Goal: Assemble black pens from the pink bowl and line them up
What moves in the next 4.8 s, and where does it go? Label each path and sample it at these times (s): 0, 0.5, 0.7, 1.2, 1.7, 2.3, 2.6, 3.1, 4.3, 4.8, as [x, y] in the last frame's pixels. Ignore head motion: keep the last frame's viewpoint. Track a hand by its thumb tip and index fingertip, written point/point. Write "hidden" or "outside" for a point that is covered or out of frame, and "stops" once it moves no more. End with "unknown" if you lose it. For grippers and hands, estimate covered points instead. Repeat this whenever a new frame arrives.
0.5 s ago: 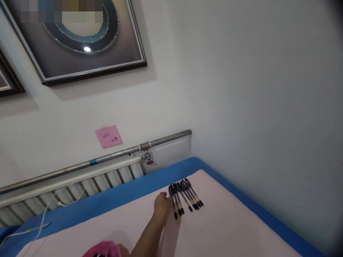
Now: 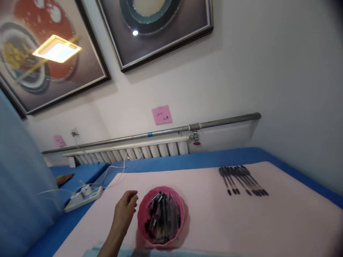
clear-barrel black pen: hidden hidden hidden hidden hidden [161, 210] [154, 207] [152, 208] [153, 205] [158, 199]
black ink refill: hidden hidden hidden hidden hidden [141, 185] [133, 185] [134, 187] [149, 195] [155, 188]
left hand: [139, 194]/[140, 193] [146, 190]/[150, 188] [140, 192]/[145, 191] [158, 229]/[162, 223] [148, 219]/[151, 221] [139, 196]/[140, 196] [139, 192]/[137, 191] [140, 192]/[139, 193] [143, 194]/[146, 188] [145, 216]/[148, 214]

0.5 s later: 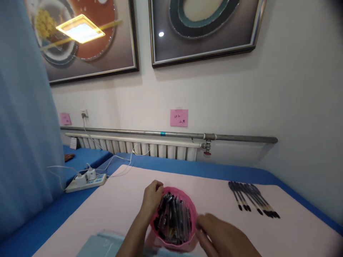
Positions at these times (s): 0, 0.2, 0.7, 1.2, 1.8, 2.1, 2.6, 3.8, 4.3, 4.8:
clear-barrel black pen: hidden hidden hidden hidden [177, 211] [172, 206] [169, 206] [173, 205] [178, 199] [181, 195]
black ink refill: hidden hidden hidden hidden [159, 181] [150, 179] [153, 182] [168, 193] [175, 188] [178, 185]
left hand: [160, 187]/[164, 186] [154, 188]/[158, 188] [171, 230]/[174, 224] [160, 217]/[163, 220] [157, 192]/[157, 192] [156, 188]/[155, 187] [159, 188]/[157, 189] [164, 191]/[165, 186] [158, 214]/[160, 212] [163, 222]/[166, 217]
right hand: [195, 217]/[194, 226] [182, 190]/[180, 197] [187, 193]/[185, 198] [183, 211]/[176, 208] [179, 205]/[175, 202] [170, 208]/[167, 206] [170, 211]/[166, 210] [171, 196]/[167, 196] [175, 192]/[171, 188] [178, 187]/[175, 186]

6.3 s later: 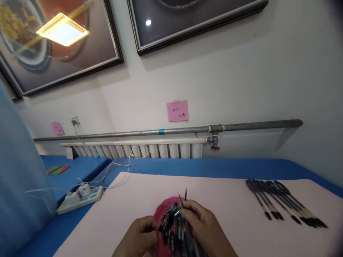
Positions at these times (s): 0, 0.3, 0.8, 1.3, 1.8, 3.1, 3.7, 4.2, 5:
clear-barrel black pen: [188, 222] [176, 226] [170, 231] [172, 230] [175, 229] [184, 203] [193, 197] [189, 198] [187, 200]
black rubber pen grip: [161, 228] [158, 213] [158, 211] [161, 213] [169, 218] [177, 184] [187, 177] [183, 179] [180, 181]
left hand: [166, 234]/[162, 233] [160, 210]/[158, 209] [159, 209]/[157, 207] [161, 210]/[160, 210] [170, 215]/[168, 218] [159, 213]/[161, 214] [151, 219]/[156, 217] [160, 215]/[162, 211] [161, 215]/[164, 215]
right hand: [181, 210]/[177, 213] [175, 226]/[173, 233] [170, 231]/[169, 239] [171, 230]/[173, 235] [172, 225]/[177, 227] [182, 204]/[183, 213] [191, 196]/[190, 202] [188, 199]/[188, 205] [185, 201]/[187, 207]

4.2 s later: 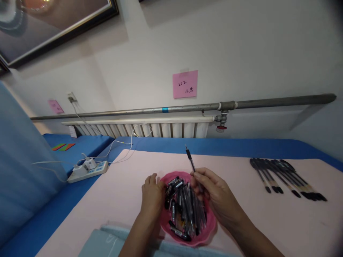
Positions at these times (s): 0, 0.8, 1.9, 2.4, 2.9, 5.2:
clear-barrel black pen: [195, 172] [192, 174] [189, 177] [175, 189] [169, 195] [167, 195]
black rubber pen grip: [189, 155] [186, 156] [182, 160] [165, 175] [160, 185] [159, 183]
left hand: [163, 186]/[165, 183] [164, 186]/[166, 186] [168, 185]/[171, 184] [154, 174]/[151, 174] [151, 174]/[151, 170] [157, 174]/[157, 177]
right hand: [193, 173]/[193, 179] [190, 174]/[191, 181] [187, 177]/[187, 182] [176, 190]/[177, 197] [170, 199]/[173, 207] [168, 197]/[171, 207]

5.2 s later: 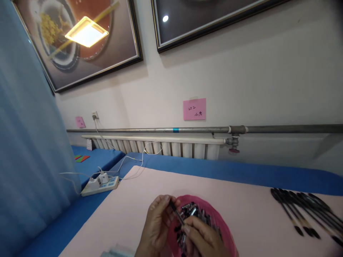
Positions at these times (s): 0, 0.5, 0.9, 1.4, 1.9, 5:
clear-barrel black pen: [182, 221] [200, 242] outside outside outside [288, 217]
black rubber pen grip: [173, 206] [187, 224] outside outside outside hidden
small metal pen tip: [169, 201] [183, 217] outside outside hidden hidden
left hand: [171, 196]/[171, 199] [183, 210]/[183, 212] outside outside outside [310, 224]/[310, 218]
right hand: [183, 224]/[185, 236] [201, 248]/outside outside outside outside unknown

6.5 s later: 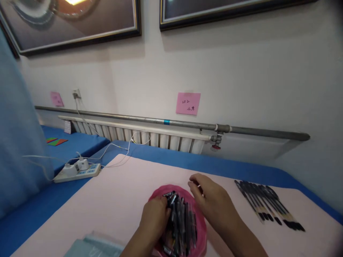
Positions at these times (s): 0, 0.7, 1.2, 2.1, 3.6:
black ink refill: hidden [162, 195] [148, 187] [140, 183] [141, 183]
clear pen barrel: hidden [180, 212] [172, 210] [158, 206] [158, 208]
left hand: [167, 207]/[170, 207] [163, 198]/[161, 203] [150, 183]/[149, 187] [141, 179]/[140, 182] [141, 180]/[141, 183]
right hand: [192, 183]/[189, 186] [184, 207]/[181, 213] unknown

